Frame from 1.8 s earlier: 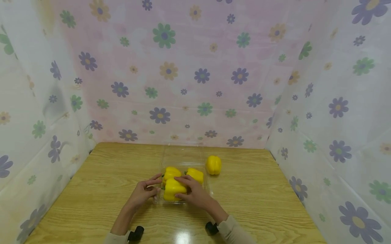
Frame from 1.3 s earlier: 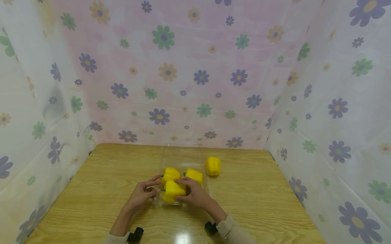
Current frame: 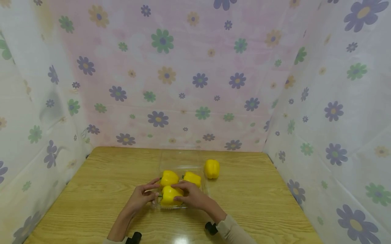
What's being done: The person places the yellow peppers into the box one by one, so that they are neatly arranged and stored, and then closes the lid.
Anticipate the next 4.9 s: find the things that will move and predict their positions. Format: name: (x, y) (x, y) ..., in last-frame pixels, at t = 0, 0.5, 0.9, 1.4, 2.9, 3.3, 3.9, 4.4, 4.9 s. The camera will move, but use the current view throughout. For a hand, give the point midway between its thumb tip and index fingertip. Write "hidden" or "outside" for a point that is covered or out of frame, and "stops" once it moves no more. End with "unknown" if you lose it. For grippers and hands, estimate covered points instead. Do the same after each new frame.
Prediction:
right hand: (175, 193) (176, 194) (183, 186) (206, 170) (215, 166) (215, 167) (215, 168) (216, 169) (217, 171)

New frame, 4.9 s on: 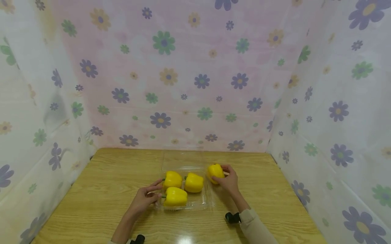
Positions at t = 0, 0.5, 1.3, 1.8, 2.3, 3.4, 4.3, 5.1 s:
yellow bell pepper: (215, 174) (218, 172) (209, 181) (203, 192) (201, 194) (197, 196) stops
right hand: (219, 172) (223, 171) (214, 182) (208, 191) (204, 193) (198, 195) (199, 193) (204, 186)

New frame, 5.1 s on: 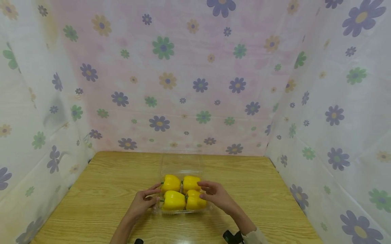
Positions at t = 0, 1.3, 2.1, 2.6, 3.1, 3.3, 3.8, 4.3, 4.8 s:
left hand: (164, 196) (164, 195) (164, 195) (164, 194) (164, 194) (164, 194) (165, 192) (165, 192) (157, 181)
right hand: (202, 190) (209, 172) (207, 169) (209, 167) (209, 162) (209, 160) (211, 161) (212, 167) (214, 175)

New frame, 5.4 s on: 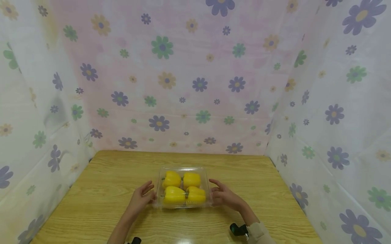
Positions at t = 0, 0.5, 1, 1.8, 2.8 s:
left hand: (156, 188) (158, 196) stops

